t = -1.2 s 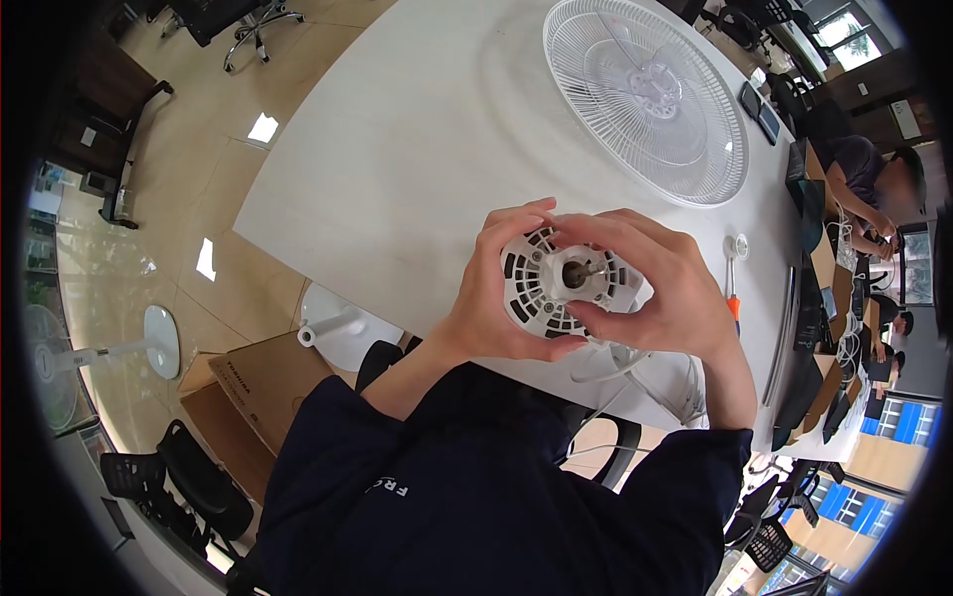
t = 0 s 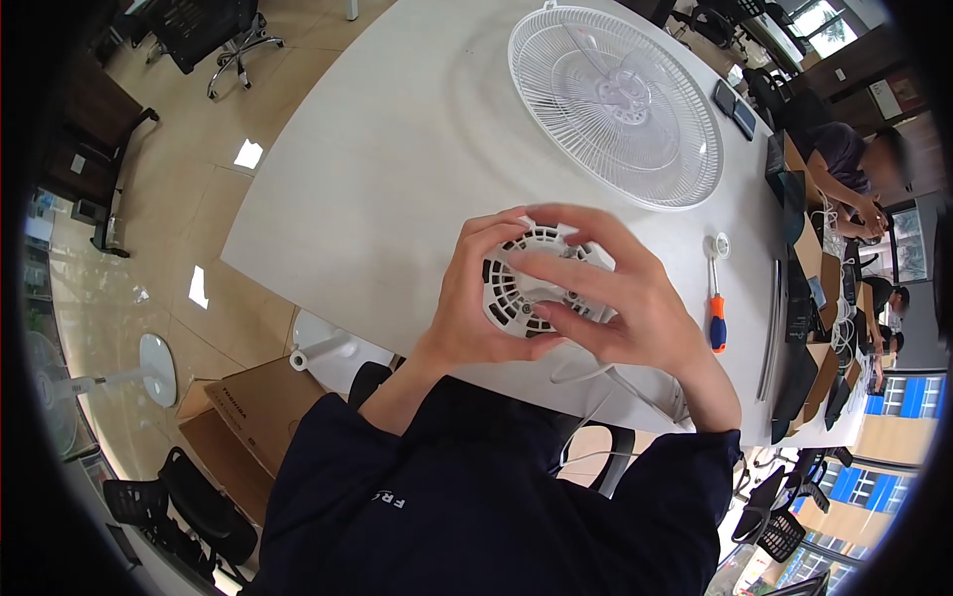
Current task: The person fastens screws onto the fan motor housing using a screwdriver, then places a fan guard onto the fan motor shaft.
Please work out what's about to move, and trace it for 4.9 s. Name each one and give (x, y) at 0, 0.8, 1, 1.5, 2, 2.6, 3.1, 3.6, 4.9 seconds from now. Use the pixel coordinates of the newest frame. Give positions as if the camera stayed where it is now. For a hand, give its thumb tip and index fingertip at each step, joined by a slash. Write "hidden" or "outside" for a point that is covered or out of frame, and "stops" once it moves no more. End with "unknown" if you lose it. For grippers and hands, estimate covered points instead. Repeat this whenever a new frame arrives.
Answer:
white plastic locking nut: (543, 282) (540, 271) (547, 269) (667, 268) stops
clear plastic fan blade: (624, 97) (624, 97) (624, 97) (624, 97) (624, 97) (592, 2) (395, 88) (405, 71) (417, 92)
left hand: (555, 338)/(520, 227) (552, 338)/(514, 230) (550, 340)/(513, 230) (552, 339)/(518, 237) (545, 341)/(511, 240) (544, 335)/(513, 249) (524, 319)/(531, 268) (519, 321)/(524, 273) (513, 327)/(515, 274)
right hand: (545, 320)/(524, 261) (542, 310)/(549, 204) (546, 308)/(564, 208) (657, 280)/(663, 245) (646, 148)/(663, 138) (633, 76)/(621, 71) (440, 116)/(435, 116) (448, 98)/(452, 91) (709, 167)/(737, 158)

